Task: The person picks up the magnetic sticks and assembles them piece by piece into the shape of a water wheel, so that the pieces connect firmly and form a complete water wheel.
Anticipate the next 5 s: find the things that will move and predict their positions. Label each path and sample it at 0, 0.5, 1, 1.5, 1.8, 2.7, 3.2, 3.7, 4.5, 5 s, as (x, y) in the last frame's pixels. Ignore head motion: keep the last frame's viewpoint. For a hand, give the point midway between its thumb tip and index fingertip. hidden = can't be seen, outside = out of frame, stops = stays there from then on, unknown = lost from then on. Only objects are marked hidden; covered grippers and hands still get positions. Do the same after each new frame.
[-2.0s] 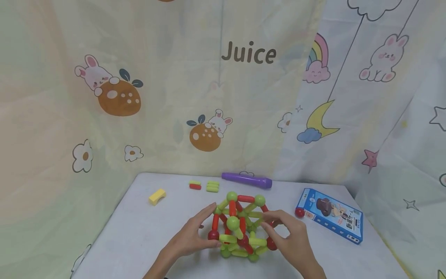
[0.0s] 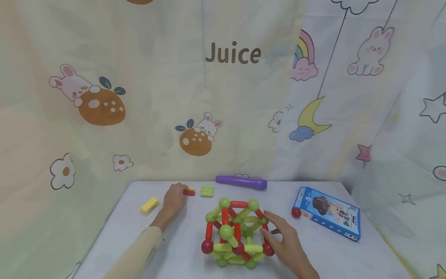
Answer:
red magnetic stick: (189, 192) (189, 197) (190, 223) (196, 258) (203, 272) (221, 268) stops
left hand: (186, 194) (187, 199) (189, 226) (195, 259) (203, 275) (221, 271) (222, 270) (221, 270) (215, 229) (217, 231)
right hand: (262, 223) (263, 223) (263, 223) (263, 222) (263, 223) (263, 218) (267, 252) (266, 242) (266, 244) (248, 259)

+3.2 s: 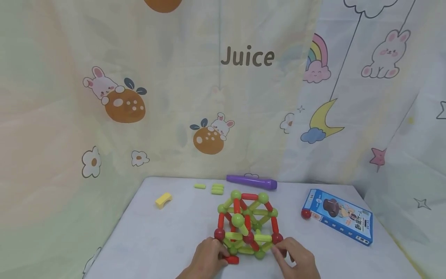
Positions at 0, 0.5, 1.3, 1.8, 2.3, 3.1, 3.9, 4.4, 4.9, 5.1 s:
red magnetic stick: (231, 260) (230, 260) (231, 260) (231, 260) (228, 260) (244, 268) (261, 227) (258, 228) stops
left hand: (231, 263) (231, 263) (226, 223) stops
right hand: (276, 248) (274, 239) (275, 240) (257, 253) (228, 269) (244, 270) (265, 225) (260, 225) (259, 223) (266, 218)

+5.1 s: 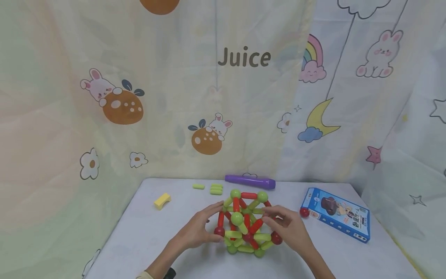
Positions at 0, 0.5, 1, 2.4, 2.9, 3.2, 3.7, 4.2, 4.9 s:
green magnetic stick: (199, 187) (199, 187) (199, 187) (201, 216) (210, 248) (221, 267) (242, 274) stops
left hand: (226, 224) (226, 221) (210, 199) (196, 218) (207, 250) (219, 268) outside (242, 268) (229, 219)
right hand: (265, 216) (271, 221) (270, 222) (270, 222) (271, 223) (271, 223) (271, 222) (271, 223) (279, 220)

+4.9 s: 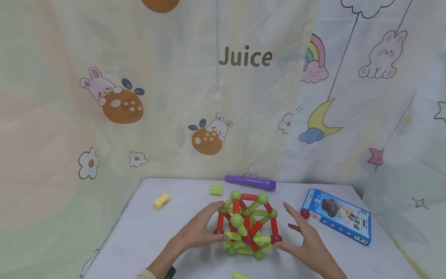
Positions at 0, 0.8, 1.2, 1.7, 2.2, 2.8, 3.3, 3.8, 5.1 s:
green magnetic stick: (240, 276) (241, 276) (247, 265) (257, 247) (267, 209) stops
red magnetic ball: (305, 214) (305, 214) (305, 214) (305, 214) (305, 214) (304, 214) (304, 214) (299, 216) (263, 222)
right hand: (280, 222) outside outside (258, 246) (270, 211) (278, 205) (306, 218) (298, 217) (266, 221)

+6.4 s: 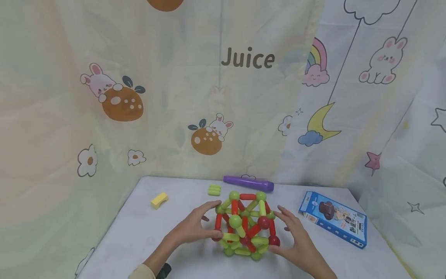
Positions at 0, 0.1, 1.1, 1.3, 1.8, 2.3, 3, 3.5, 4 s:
green magnetic stick: (214, 194) (214, 194) (214, 194) (215, 194) (207, 209) (197, 234) (198, 234) (222, 227) (222, 227)
left hand: (224, 218) (224, 217) (212, 193) (212, 194) (204, 209) (194, 234) (198, 238) (222, 231) (224, 230)

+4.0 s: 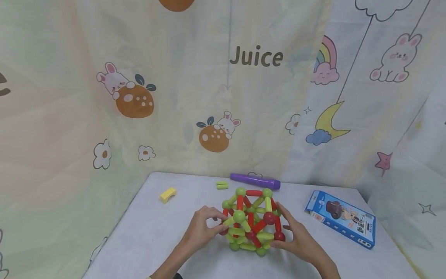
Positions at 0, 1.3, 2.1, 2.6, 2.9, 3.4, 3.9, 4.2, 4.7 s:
green magnetic stick: (222, 187) (222, 187) (221, 191) (213, 214) (209, 221) (206, 231) (223, 206) (253, 213) (254, 217)
left hand: (230, 225) (218, 188) (218, 192) (209, 215) (206, 223) (203, 232) (220, 210) (250, 216) (252, 221)

